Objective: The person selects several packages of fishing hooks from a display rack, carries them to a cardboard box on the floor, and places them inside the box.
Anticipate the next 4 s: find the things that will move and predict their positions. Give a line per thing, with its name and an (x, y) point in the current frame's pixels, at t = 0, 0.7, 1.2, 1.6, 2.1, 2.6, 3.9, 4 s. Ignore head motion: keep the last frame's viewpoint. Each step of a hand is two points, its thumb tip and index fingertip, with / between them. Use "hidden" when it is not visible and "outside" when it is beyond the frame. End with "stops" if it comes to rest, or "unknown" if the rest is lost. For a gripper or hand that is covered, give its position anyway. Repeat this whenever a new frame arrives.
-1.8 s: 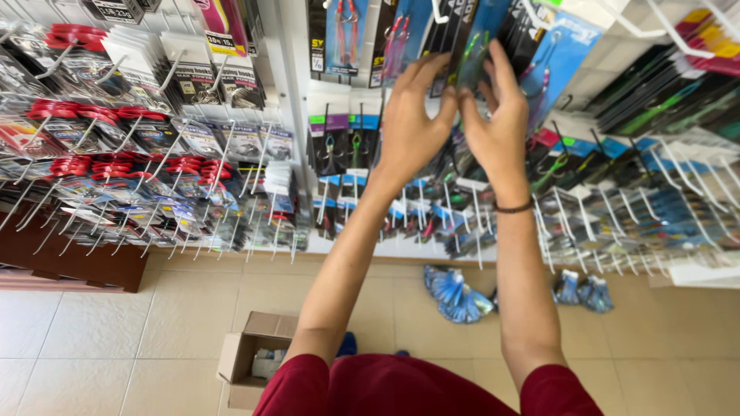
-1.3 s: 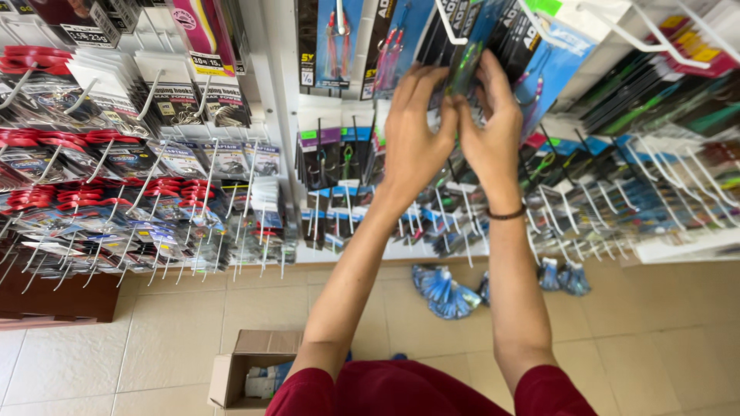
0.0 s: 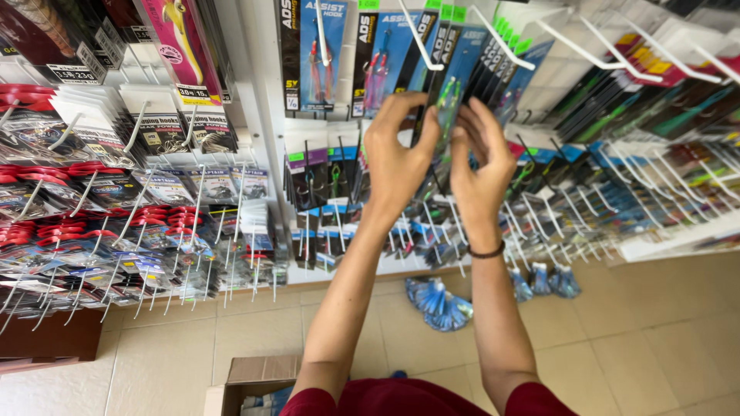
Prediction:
blue packet of green assist hooks: (451, 92) (462, 113) (479, 129) (505, 149) (569, 182) (492, 216) (491, 238) (487, 237)
blue packet of red assist hooks: hidden hidden hidden (481, 136) (548, 174) hidden (467, 224) (463, 224)
blue packet of red-and-silver assist hooks: hidden hidden hidden (467, 130) (536, 162) hidden (453, 225) (450, 225)
left hand: (431, 109)/(431, 98) (444, 98)/(423, 52) (424, 48)/(457, 27) (433, 51)/(487, 18) (450, 76)/(483, 30) (503, 244)/(511, 237) (484, 259)/(479, 258) (482, 258)/(478, 260)
right hand: (456, 130)/(473, 99) (461, 147)/(465, 116) (476, 173)/(480, 142) (500, 203)/(501, 162) (544, 236)/(541, 191) (489, 256)/(506, 221) (482, 273)/(493, 234) (482, 272)/(492, 232)

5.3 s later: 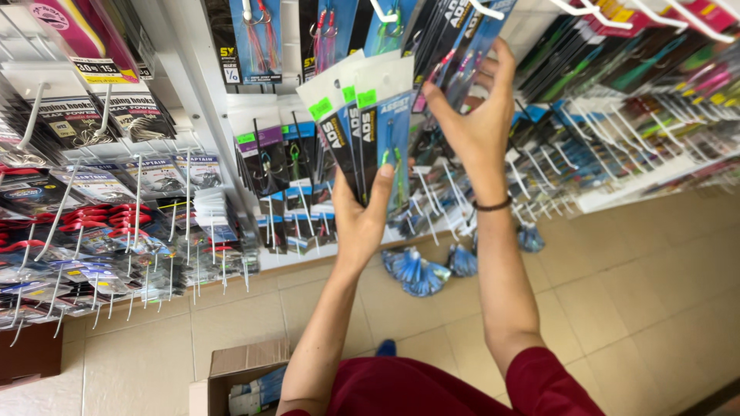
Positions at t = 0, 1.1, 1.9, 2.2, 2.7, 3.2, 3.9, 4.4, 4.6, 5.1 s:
blue packet of green assist hooks: (387, 141) (413, 131) (438, 136) (448, 160) (414, 225) hidden hidden hidden hidden (319, 317)
blue packet of purple assist hooks: (465, 58) (503, 73) (590, 116) (520, 162) (454, 211) (440, 233) (437, 236) (412, 255) (393, 270) (369, 271)
blue packet of pink assist hooks: hidden (485, 69) (567, 109) (498, 161) hidden hidden (415, 258) (376, 290) (362, 299) (340, 287)
blue packet of red assist hooks: (358, 133) (385, 125) (411, 128) (418, 149) (394, 214) (390, 241) (389, 268) (351, 314) (339, 323) (292, 337)
blue packet of red-and-silver assist hooks: (338, 144) (362, 136) (387, 134) (391, 157) (378, 215) (375, 244) (380, 284) (333, 329) (316, 337) (274, 351)
left hand: (389, 168)/(379, 145) (409, 168)/(399, 143) (432, 172)/(424, 147) (439, 195)/(430, 184) (413, 240)/(407, 220) (416, 251)/(399, 238) (418, 273)/(410, 276) (384, 305)/(361, 300) (369, 313)/(345, 309) (326, 333)/(316, 331)
right hand: (430, 88)/(490, 42) (446, 111)/(532, 62) (494, 163)/(605, 111) (462, 222)/(539, 161) (425, 257)/(471, 200) (440, 263)/(442, 214) (432, 262)/(433, 248) (408, 273)/(410, 257) (392, 291)/(390, 272) (363, 295)/(355, 279)

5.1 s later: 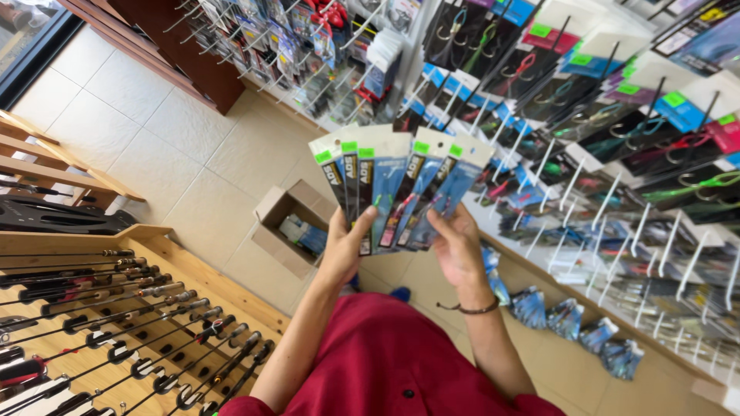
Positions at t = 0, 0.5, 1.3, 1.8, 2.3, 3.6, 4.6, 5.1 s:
blue packet of green assist hooks: (382, 191) (367, 193) (346, 196) hidden hidden hidden hidden hidden
blue packet of purple assist hooks: (449, 193) (411, 192) (381, 189) (389, 210) (406, 204) (458, 186) (344, 234) (311, 246)
blue packet of pink assist hooks: (415, 188) (388, 192) (362, 195) hidden hidden hidden (324, 257) (294, 258)
blue packet of red assist hooks: (353, 185) (345, 188) (319, 200) hidden hidden hidden hidden (282, 263)
blue packet of red-and-silver assist hooks: (334, 181) (314, 183) hidden hidden hidden hidden hidden hidden
left hand: (376, 205)/(371, 199) (341, 196)/(339, 191) (319, 209)/(328, 200) (390, 218)/(375, 203) (418, 165)/(401, 172) (457, 178)/(422, 110) (341, 238)/(330, 234) (300, 257)/(293, 250)
right hand: (427, 210)/(432, 195) (393, 205)/(394, 195) (368, 203)/(372, 177) (387, 217)/(383, 185) (421, 213)/(413, 188) (467, 209)/(446, 207) (346, 243)/(340, 217) (311, 252)/(311, 236)

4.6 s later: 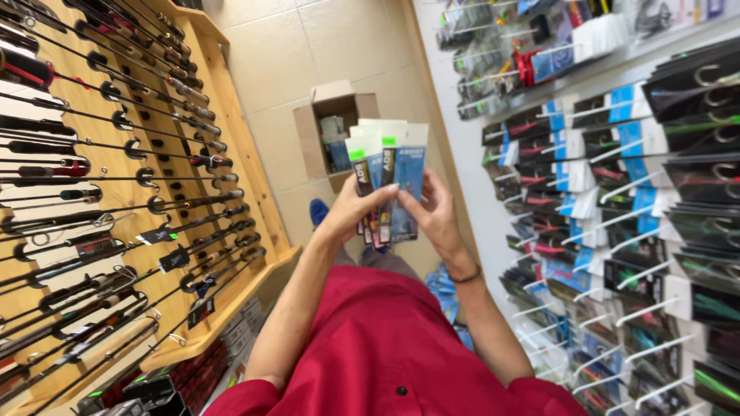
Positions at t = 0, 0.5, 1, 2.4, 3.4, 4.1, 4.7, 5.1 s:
blue packet of green assist hooks: hidden hidden hidden (322, 128) (299, 129) (309, 156) (312, 161) (315, 158)
blue packet of purple assist hooks: (404, 185) (352, 159) (355, 137) (337, 124) (340, 135) (342, 148) (332, 151) (332, 151)
blue packet of pink assist hooks: (370, 191) (308, 121) (323, 108) (312, 126) (302, 132) (311, 145) stops
blue packet of red assist hooks: hidden (319, 160) (327, 151) (315, 127) (291, 129) (303, 157) stops
blue packet of red-and-silver assist hooks: hidden hidden hidden (306, 132) (284, 135) (295, 162) stops
left hand: (401, 188)/(391, 174) (340, 169)/(336, 156) (336, 150)/(335, 150) (330, 139)/(327, 133) (310, 139)/(304, 132) (321, 163)/(316, 158) stops
right hand: (399, 195)/(411, 167) (352, 172)/(361, 157) (359, 151)/(362, 144) (340, 128)/(343, 122) (346, 134)/(347, 125) (347, 150)/(347, 145) (331, 142)/(331, 141) (329, 150)/(327, 146)

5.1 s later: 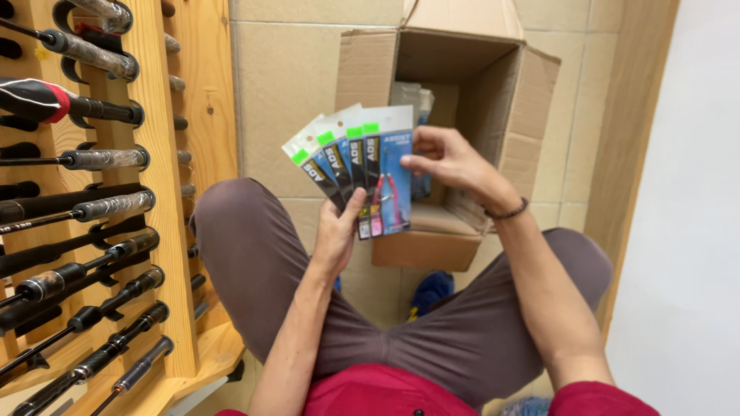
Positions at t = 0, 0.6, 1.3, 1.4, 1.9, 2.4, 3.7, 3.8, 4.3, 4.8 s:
blue packet of green assist hooks: (360, 171) (360, 176) (366, 174) (372, 174) (439, 119) (407, 152) (396, 161) (396, 161) hidden hidden
blue packet of pink assist hooks: (388, 171) (419, 153) (400, 167) (400, 167) (400, 167) hidden hidden hidden hidden hidden
blue packet of red assist hooks: (340, 169) (327, 169) (332, 163) (336, 162) (353, 170) (361, 176) (429, 133) (422, 144) (405, 160) (410, 129)
blue packet of red-and-silver assist hooks: (316, 173) (301, 178) (306, 172) (310, 170) (310, 173) (316, 174) (342, 179) (344, 179) (351, 180) (372, 178)
left hand: (369, 189)/(368, 178) (350, 183)/(350, 179) (358, 182)/(358, 181) (361, 183)/(361, 180) (347, 177)/(357, 181) (354, 178)/(361, 184) (357, 181)/(366, 184) (359, 182)/(362, 187) (364, 183)/(364, 195) (363, 190)/(372, 207)
right hand: (401, 162)/(400, 151) (430, 146)/(433, 136) (399, 153)/(401, 156) (387, 170)/(390, 164) (445, 121)/(444, 118) (419, 153)/(420, 145) (443, 130)/(446, 122) (433, 137)/(437, 129) (411, 158)/(415, 150) (396, 177)/(391, 174)

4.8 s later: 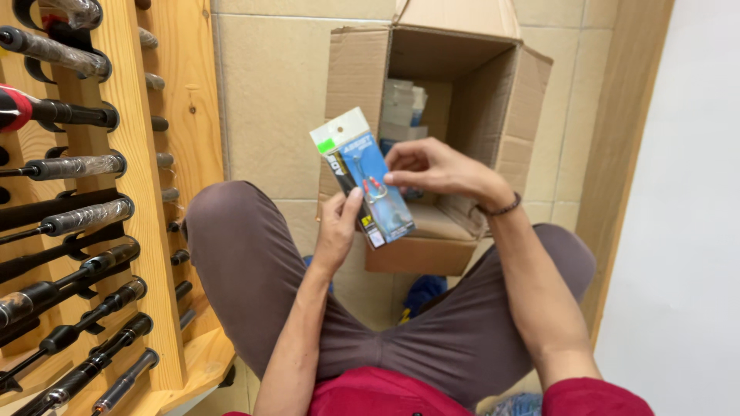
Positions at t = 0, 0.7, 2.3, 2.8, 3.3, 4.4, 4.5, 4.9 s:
blue packet of red-and-silver assist hooks: (363, 179) (406, 150) (396, 166) (396, 166) (396, 166) hidden hidden hidden
left hand: (354, 191)/(363, 208) (357, 188)/(370, 197) outside unknown
right hand: (388, 180)/(383, 176) (412, 155)/(419, 152) outside outside outside unknown

